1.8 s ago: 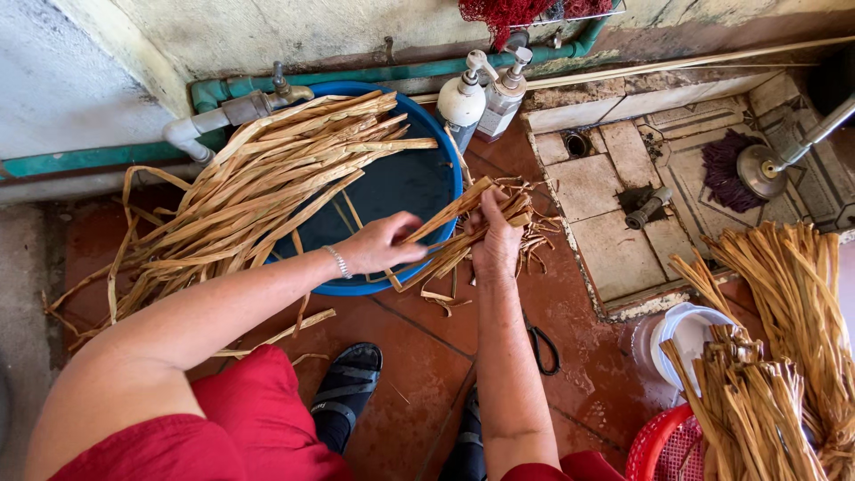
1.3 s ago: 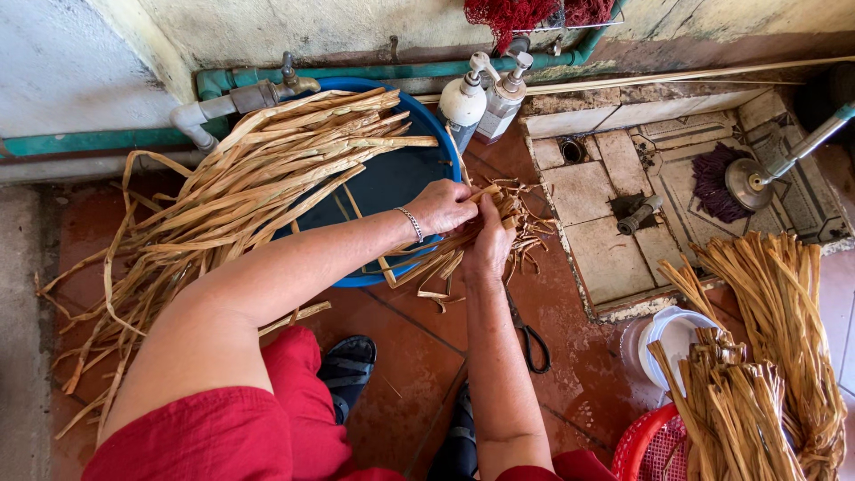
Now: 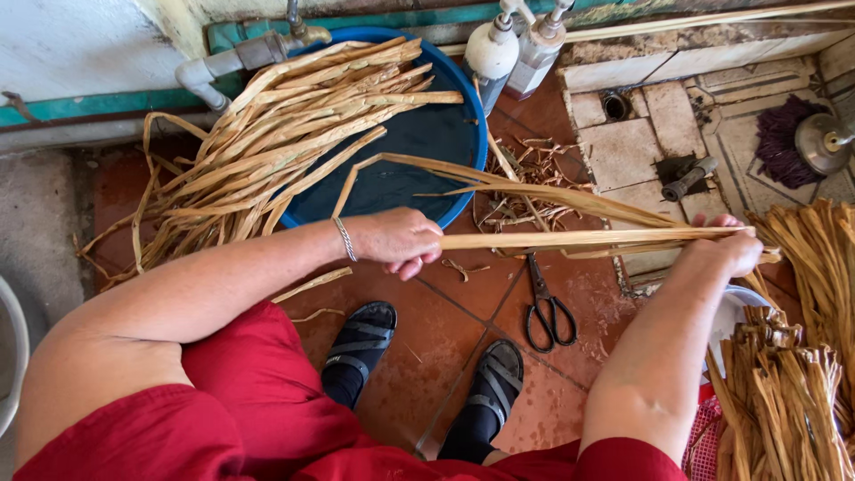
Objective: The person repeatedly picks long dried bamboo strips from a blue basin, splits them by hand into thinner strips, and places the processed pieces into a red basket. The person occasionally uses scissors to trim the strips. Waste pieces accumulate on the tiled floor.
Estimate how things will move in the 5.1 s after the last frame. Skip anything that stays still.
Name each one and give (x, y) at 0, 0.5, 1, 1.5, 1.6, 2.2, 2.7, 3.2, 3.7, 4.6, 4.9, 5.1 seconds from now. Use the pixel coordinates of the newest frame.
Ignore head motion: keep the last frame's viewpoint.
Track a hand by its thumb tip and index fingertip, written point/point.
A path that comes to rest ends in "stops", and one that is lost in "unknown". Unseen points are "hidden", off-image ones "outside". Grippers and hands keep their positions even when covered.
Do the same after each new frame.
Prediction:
bundle of dried strips: (601, 230) (608, 205) (463, 173) (433, 202) (433, 204) (463, 204) (526, 174) (562, 196) (587, 214) (597, 175) (486, 159) (424, 182)
left hand: (435, 242)/(421, 263) (362, 206)/(359, 217) (340, 153)/(334, 159) (383, 151)/(382, 148) (406, 164)/(403, 157) (493, 156)/(483, 175) (483, 180)/(471, 200) (449, 208)/(434, 229) (417, 219)/(401, 241) (336, 202)/(347, 179) (343, 185)/(346, 188) (335, 136)/(325, 129)
right hand: (763, 246)/(745, 225) (829, 215)/(798, 205) (493, 130)/(496, 126) (444, 153)/(445, 155) (440, 151)/(442, 145) (500, 151)/(493, 148) (596, 144)/(584, 143) (686, 178)/(677, 176) (728, 212)/(730, 208) (799, 160)/(776, 153) (543, 112)/(526, 121) (448, 144)/(445, 147)

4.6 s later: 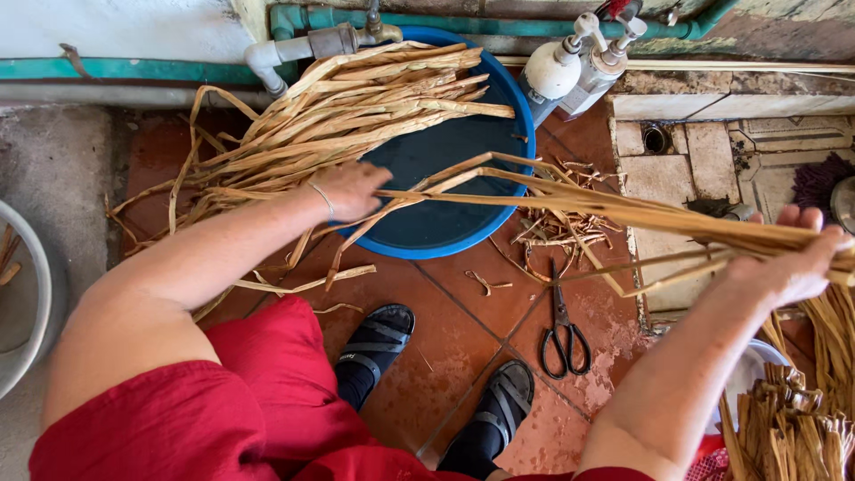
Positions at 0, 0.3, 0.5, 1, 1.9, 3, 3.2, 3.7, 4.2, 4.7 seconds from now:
bundle of dried strips: (641, 216) (539, 189) (470, 202) (502, 230) (546, 225) (568, 207) (594, 221) (615, 242) (628, 252) (619, 270)
left hand: (372, 204)/(386, 182) (382, 188)/(383, 191) (381, 139)/(372, 130) (409, 110)/(404, 115) (536, 137)/(532, 124) (545, 209)/(529, 230) (534, 222)/(513, 243) (483, 224)/(471, 231) (444, 207)/(429, 227) (386, 198)/(370, 217)
right hand: outside/(837, 227) (608, 152)/(587, 157) (501, 167)/(497, 169) (529, 163)/(519, 170) (589, 164)/(583, 169) (636, 167)/(626, 171) (690, 188)/(677, 189) (770, 229)/(764, 233) (792, 259)/(786, 265) (815, 278)/(807, 283)

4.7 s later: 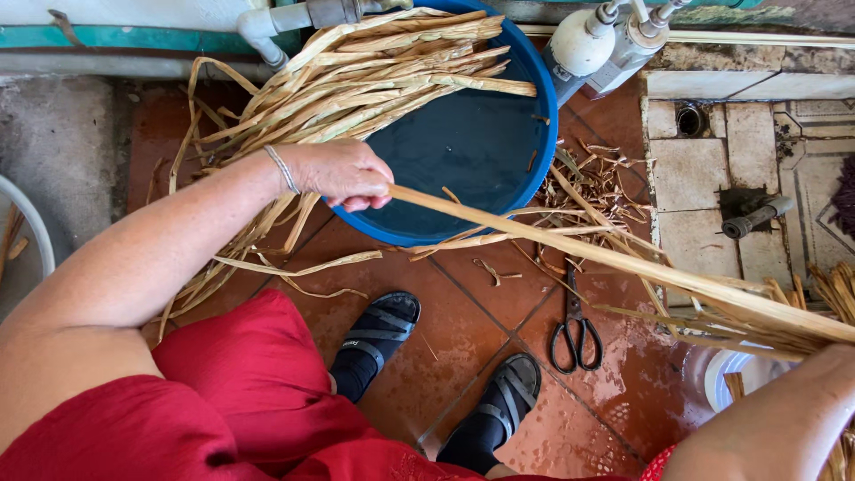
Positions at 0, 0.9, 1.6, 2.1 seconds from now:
bundle of dried strips: (641, 274) (632, 178) outside (519, 106)
left hand: (387, 188)/(370, 209) (532, 207)/(561, 88) (628, 244)/(641, 190) (415, 125)/(409, 63)
right hand: outside/(853, 293) (719, 90)/(703, 110) outside (607, 93)/(632, 88)

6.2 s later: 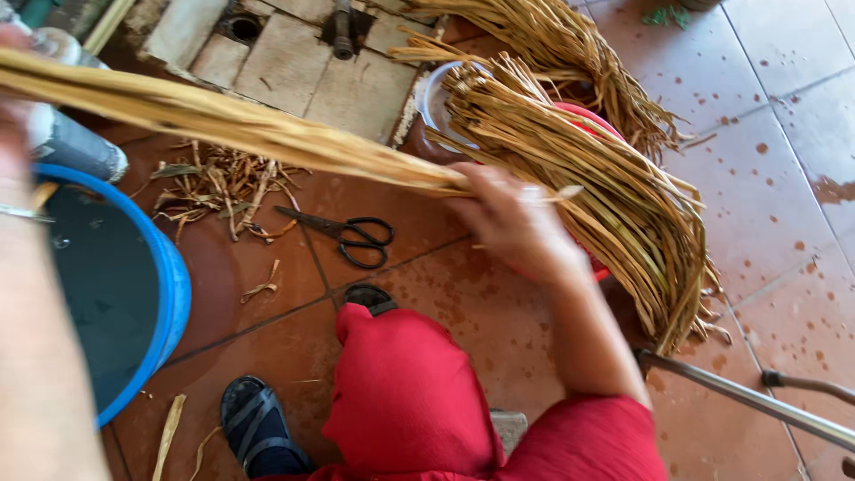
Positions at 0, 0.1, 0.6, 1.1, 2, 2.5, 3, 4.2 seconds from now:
bundle of dried strips: (254, 127) (336, 130) (536, 218) (560, 193) (412, 145) stops
left hand: outside/(11, 3) (111, 48)/(145, 54) (486, 188)/(491, 194) (459, 204)/(456, 196) outside (89, 352)/(1, 317) outside outside
right hand: (455, 205)/(457, 170) (561, 214)/(563, 187) (578, 257)/(605, 210) (520, 192)/(526, 171) (248, 151)/(247, 142) (106, 291)/(77, 274) (122, 296)/(103, 277) (91, 274)/(91, 266)

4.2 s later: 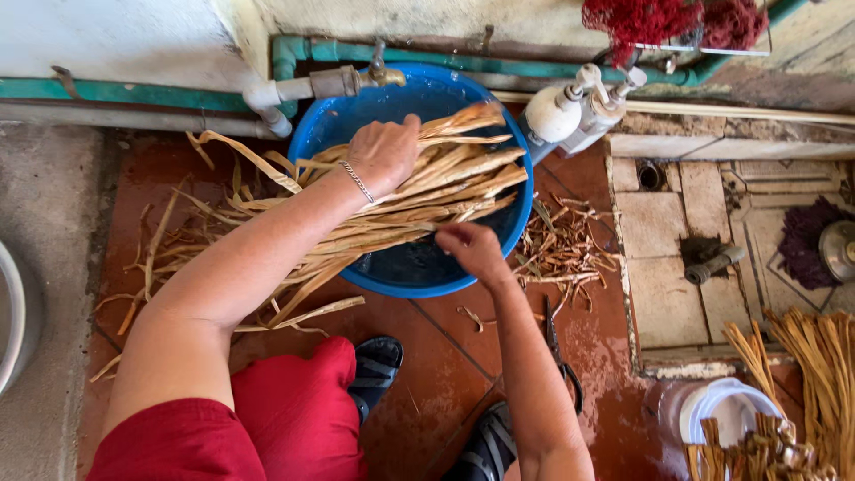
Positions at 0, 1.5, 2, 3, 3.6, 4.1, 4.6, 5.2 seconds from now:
large pile of loose dried strips: (361, 203) (345, 220) stops
small bundle of dried strips: hidden (586, 217) (564, 259) (584, 281) (496, 289) (512, 279) (564, 276) (594, 300)
left hand: (415, 140)/(403, 137) (567, 237)/(549, 235) (534, 279)/(512, 278) (395, 257)/(383, 258) (466, 226)/(461, 226) (526, 242)/(513, 244) (520, 275)/(501, 282) (461, 284)/(444, 285)
right hand: (441, 235)/(441, 224) (602, 217)/(582, 207) (649, 240)/(648, 243) (785, 317)/(773, 311) (560, 234)/(542, 235) (545, 236)/(534, 225) (630, 256)/(623, 256) (777, 341)/(778, 337)

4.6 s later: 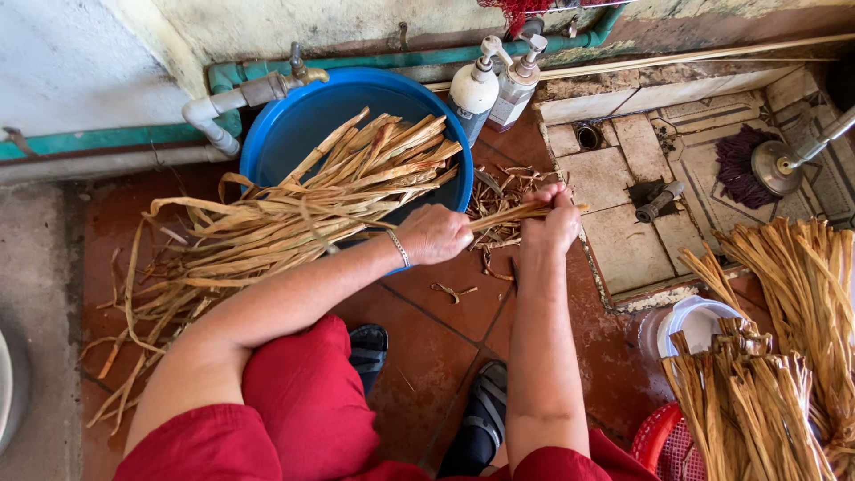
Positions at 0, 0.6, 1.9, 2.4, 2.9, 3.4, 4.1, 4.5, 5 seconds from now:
small bundle of dried strips: (508, 216) (540, 233) (481, 222) (486, 226) (551, 222) (572, 240) (618, 241) (521, 242) (516, 220)
left hand: (468, 223)/(454, 235) (417, 242)/(402, 247) (468, 195)/(465, 191) (502, 192)/(488, 202) (479, 244)/(465, 245) (448, 251)/(425, 259) (377, 206)/(375, 208) (408, 177)/(403, 178) (512, 189)/(508, 183)
right hand: (561, 187)/(553, 186) (707, 235)/(704, 229) (508, 169)/(499, 166) (530, 174)/(512, 170) (645, 196)/(631, 197) (742, 241)/(733, 233) (788, 189)/(754, 187) (555, 162)/(547, 170) (540, 167)/(540, 161)

